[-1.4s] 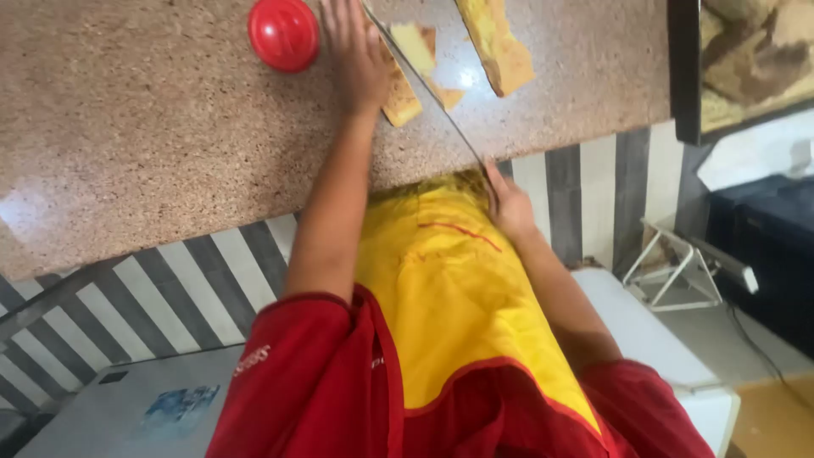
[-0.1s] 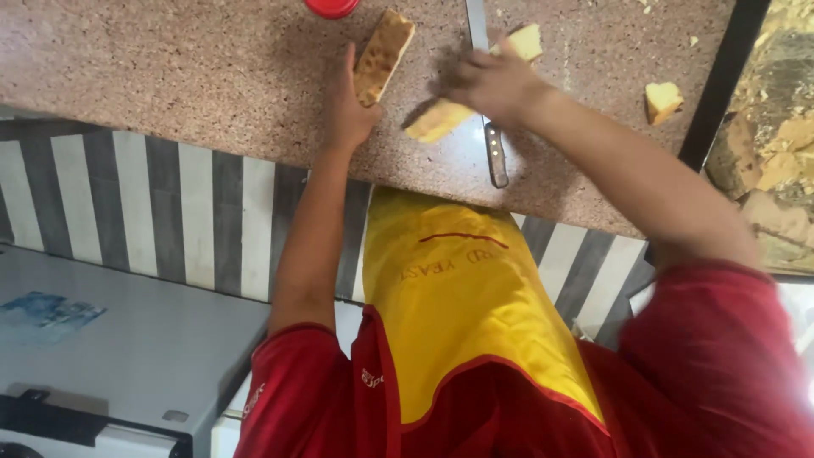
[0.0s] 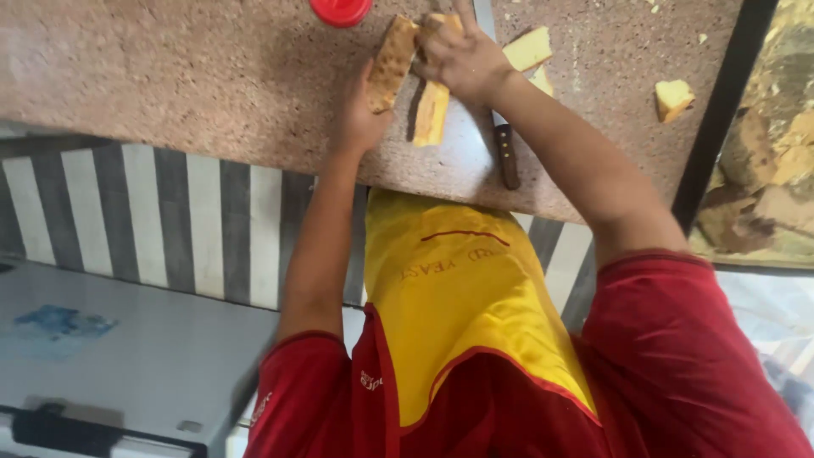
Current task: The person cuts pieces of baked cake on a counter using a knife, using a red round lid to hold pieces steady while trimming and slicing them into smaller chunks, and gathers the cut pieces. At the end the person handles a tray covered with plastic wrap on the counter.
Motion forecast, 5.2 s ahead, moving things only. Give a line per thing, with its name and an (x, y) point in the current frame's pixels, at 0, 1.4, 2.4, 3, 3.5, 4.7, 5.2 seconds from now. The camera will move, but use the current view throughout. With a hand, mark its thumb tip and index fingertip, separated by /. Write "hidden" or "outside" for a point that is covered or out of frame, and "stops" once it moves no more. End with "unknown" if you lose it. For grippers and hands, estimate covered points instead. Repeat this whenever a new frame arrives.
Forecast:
long serrated knife: (497, 107) (497, 107) (491, 106) (534, 144) (577, 182) (407, 97) (368, 69)
red round lid: (341, 8) (341, 8) (388, 116) (392, 115) (391, 112) (385, 93) (386, 90)
brown-topped cake strip: (392, 64) (381, 75) (372, 36) stops
golden cake strip: (434, 87) (407, 85) (398, 44) stops
left hand: (391, 108)/(368, 57) (377, 93)/(361, 55) (370, 100)/(371, 85) (381, 102)/(370, 87) (389, 107)/(381, 78) (396, 125)/(392, 92) (397, 119)/(393, 90)
right hand: (467, 98)/(413, 66) (423, 114)/(445, 90) (486, 161)/(504, 136) unknown

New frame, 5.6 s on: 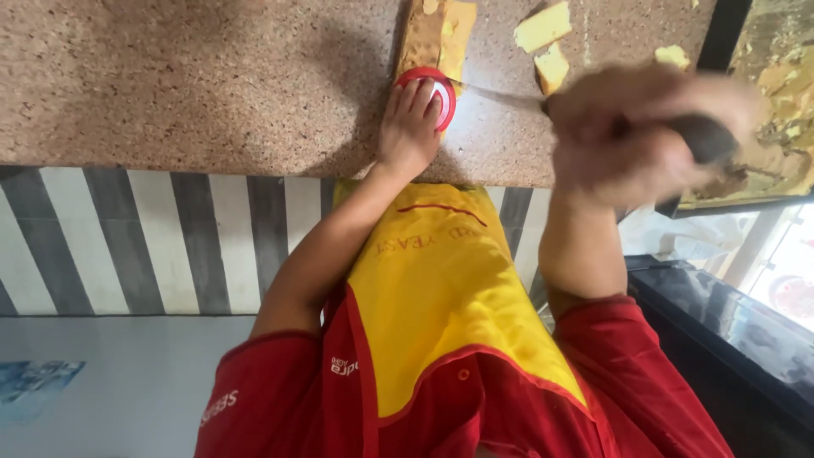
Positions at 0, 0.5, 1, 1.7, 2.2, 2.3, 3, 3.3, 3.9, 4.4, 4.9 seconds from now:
long serrated knife: (541, 104) (542, 92) (548, 48) (449, 80) (351, 117) (352, 124) (372, 168) (427, 152) (487, 171) (490, 175) (526, 167)
red round lid: (425, 100) (424, 101) (426, 98) (421, 95) (425, 74) (427, 75) (432, 86) (436, 80) (452, 88) stops
left hand: (439, 127)/(436, 97) (438, 126)/(435, 98) (440, 118)/(438, 94) (441, 113)/(439, 85) (452, 104)/(448, 78) (454, 104)/(448, 77) (463, 101)/(460, 83) (446, 152)/(444, 152) (451, 102)/(464, 86) (452, 100)/(465, 86) (447, 95)/(472, 93)
right hand: (657, 145)/(639, 96) (584, 157)/(551, 91) (599, 94)/(539, 52) (422, 133)/(413, 92) (393, 223)/(378, 172) (392, 247)/(380, 196) (412, 301)/(419, 254) (519, 270)/(467, 201) (564, 299)/(526, 268) (561, 309)/(524, 277) (616, 283)/(568, 261)

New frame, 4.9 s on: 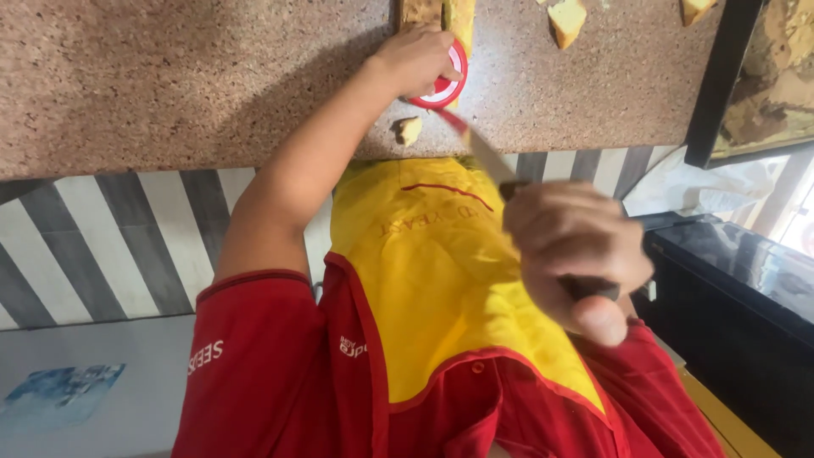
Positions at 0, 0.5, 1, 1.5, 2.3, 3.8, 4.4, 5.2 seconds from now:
long serrated knife: (502, 178) (511, 202) (533, 195) (554, 174) (596, 149) outside stops
red round lid: (438, 74) (437, 77) (440, 75) (449, 77) (465, 84) outside stops
brown-topped cake strip: (421, 14) (421, 14) (421, 14) (421, 14) (421, 14) (421, 14) outside outside
golden cake strip: (460, 19) (460, 19) (460, 19) (460, 19) (460, 19) (460, 19) (460, 19) outside
round cake cutout: hidden hidden hidden hidden hidden (372, 52) outside outside
left hand: (430, 82)/(456, 78) (435, 84)/(454, 79) (432, 85)/(456, 85) (427, 92)/(456, 91) (440, 101)/(458, 97) (375, 84)/(345, 53) outside outside
right hand: (601, 301)/(553, 274) (649, 335)/(573, 289) (663, 321)/(596, 277) (709, 308)/(625, 272) (793, 262)/(698, 234) (394, 84)/(402, 57) outside outside

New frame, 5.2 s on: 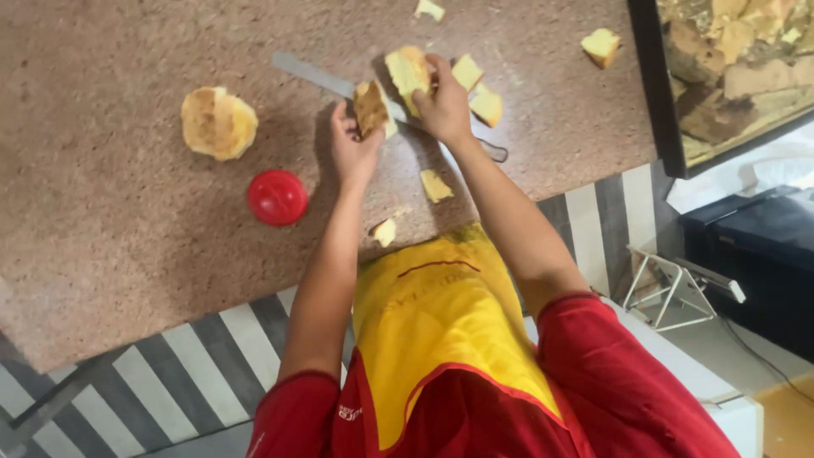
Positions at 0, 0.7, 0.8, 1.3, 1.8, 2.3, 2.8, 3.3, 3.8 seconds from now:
brown-topped cake strip: (370, 109) (317, 53) stops
golden cake strip: (408, 76) (391, 54) stops
large scalloped cake slab: hidden hidden hidden hidden hidden (644, 43) (643, 86) (652, 90) (675, 67)
small cake scrap: (383, 232) (335, 245) (330, 208) (268, 150) stops
thin cake scrap: (436, 186) (376, 167) (399, 125) (345, 17) (345, 17) (345, 17) hidden hidden hidden
left hand: (383, 123)/(346, 97) (345, 245)/(332, 225) (334, 215)/(321, 201) (313, 177)/(303, 161) (296, 191)/(295, 182) (433, 131)/(429, 116) (630, 58)/(597, 23) (624, 72)/(614, 34) (646, 82)/(639, 5)
right hand: (417, 91)/(427, 53) (379, 188)/(373, 178) (389, 144)/(387, 128) (461, 194)/(462, 185) (365, 136)/(360, 115) (630, 135)/(640, 127) (641, 174)/(647, 166) (659, 164)/(670, 159) (715, 134)/(706, 99)

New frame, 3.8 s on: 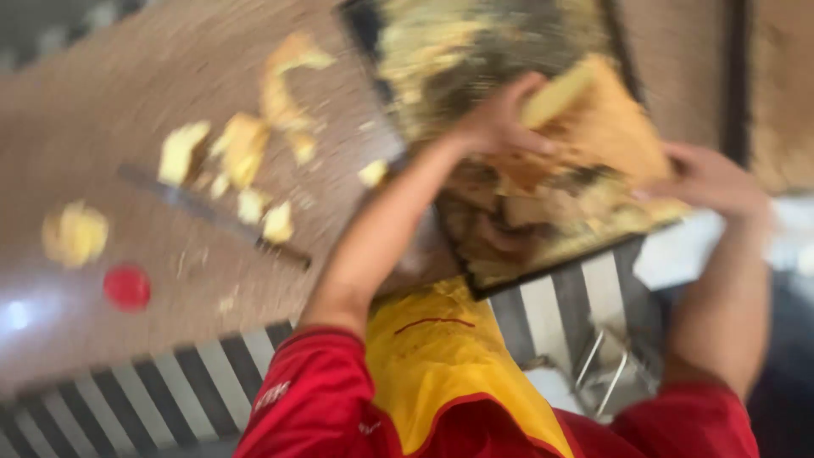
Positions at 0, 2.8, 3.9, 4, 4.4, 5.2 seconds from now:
long serrated knife: (216, 216) (254, 238) outside outside outside outside
red round lid: (126, 286) (167, 221) (144, 222) (148, 223) (163, 225) (140, 217)
large scalloped cake slab: (588, 134) (228, 177) stops
left hand: (551, 148)/(547, 80) (206, 207)/(197, 200) (225, 226)/(210, 197) (227, 227)/(210, 197) (207, 201)/(206, 193) (227, 219)/(221, 204)
right hand: (639, 195)/(633, 161) (368, 232)/(365, 222) (56, 204)/(46, 170) (70, 201)/(61, 171) (87, 212)/(84, 192) outside/(17, 200)

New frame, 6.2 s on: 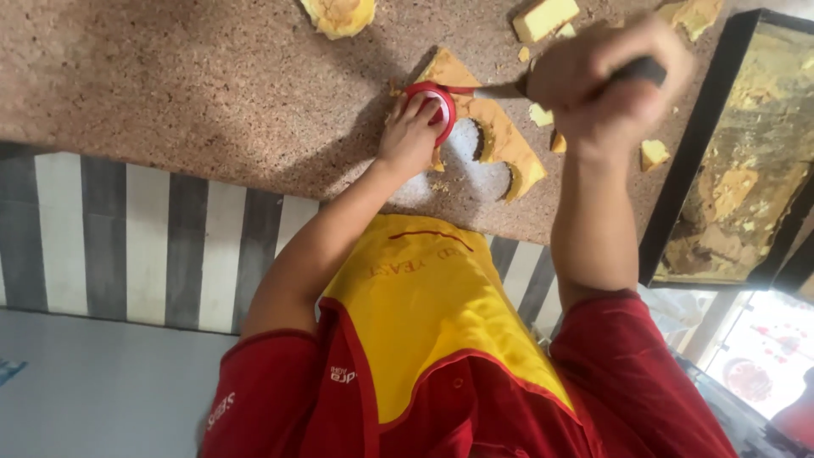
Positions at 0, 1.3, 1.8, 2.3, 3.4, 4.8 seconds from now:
long serrated knife: (524, 88) (372, 77) (317, 91) (313, 101) (377, 136) (440, 162)
red round lid: (427, 113) (417, 101) (407, 95) (419, 89) (425, 91) (428, 95)
left hand: (433, 144)/(441, 123) (439, 121)/(434, 111) (443, 125)/(443, 101) (449, 110)/(446, 90) (430, 93)/(455, 78) (423, 107)/(437, 101)
right hand: (685, 135)/(605, 91) (452, 45)/(416, 35) (354, 103)/(368, 95) (362, 173)/(380, 162) (461, 206)/(448, 191) (539, 228)/(511, 222)

